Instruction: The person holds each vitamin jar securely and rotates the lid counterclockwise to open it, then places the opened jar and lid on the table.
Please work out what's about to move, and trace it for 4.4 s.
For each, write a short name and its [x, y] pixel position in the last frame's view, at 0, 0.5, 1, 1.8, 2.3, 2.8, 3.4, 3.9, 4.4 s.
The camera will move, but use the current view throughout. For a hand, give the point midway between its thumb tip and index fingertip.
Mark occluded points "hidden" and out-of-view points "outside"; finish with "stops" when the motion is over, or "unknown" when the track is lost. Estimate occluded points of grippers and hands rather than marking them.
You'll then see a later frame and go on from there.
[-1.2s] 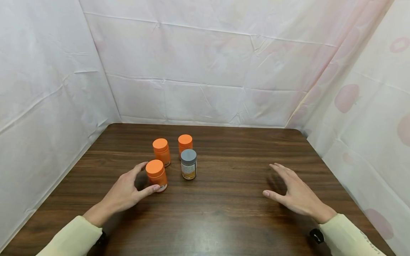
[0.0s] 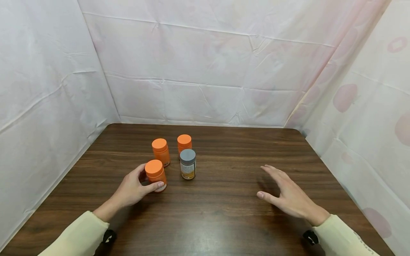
orange vitamin jar: [156, 179] [157, 179] [157, 179] [163, 181] [169, 182] [173, 184] [177, 184] [183, 184] [188, 184]
orange screw lid: [154, 168] [154, 168] [155, 168] [163, 170] [169, 171] [175, 172] [181, 173] [187, 175] [194, 176]
left hand: [156, 175] [158, 177] [158, 180] [165, 182] [171, 184] [176, 185] [180, 185] [186, 187] [190, 188]

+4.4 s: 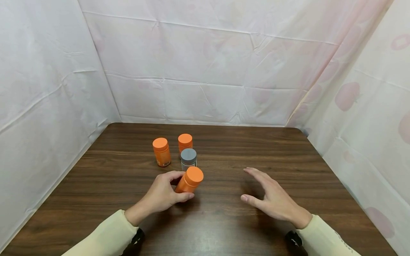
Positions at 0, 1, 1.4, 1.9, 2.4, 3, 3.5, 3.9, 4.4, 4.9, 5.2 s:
orange vitamin jar: [188, 183] [196, 183] [200, 185] [205, 187] [208, 189] [210, 190] stops
orange screw lid: [195, 176] [204, 177] [210, 179] [216, 182] [219, 184] [222, 186] stops
left hand: [191, 188] [199, 188] [203, 191] [208, 193] [211, 195] [213, 197] [215, 198] stops
right hand: [243, 184] [235, 183] [232, 183] [230, 183] [227, 183] [222, 186] [218, 188] stops

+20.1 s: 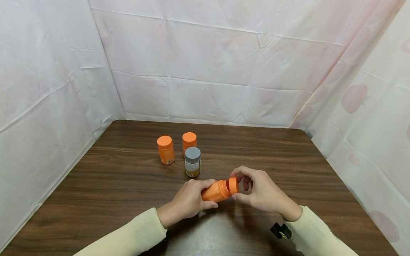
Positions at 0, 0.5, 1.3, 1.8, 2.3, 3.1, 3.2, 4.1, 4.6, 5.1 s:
orange vitamin jar: [216, 191] [216, 191] [215, 191] [215, 190] [214, 190] [209, 188] [207, 187] [201, 185] [197, 183] [193, 181]
orange screw lid: [234, 186] [238, 185] [240, 184] [241, 183] [242, 182] [244, 179] [245, 178] [251, 171] [255, 169] [257, 166]
left hand: [219, 199] [218, 199] [218, 199] [217, 198] [216, 197] [212, 194] [210, 193] [204, 189] [200, 188] [196, 186]
right hand: [232, 190] [237, 189] [239, 187] [240, 186] [242, 186] [246, 183] [247, 182] [254, 175] [257, 172] [259, 169]

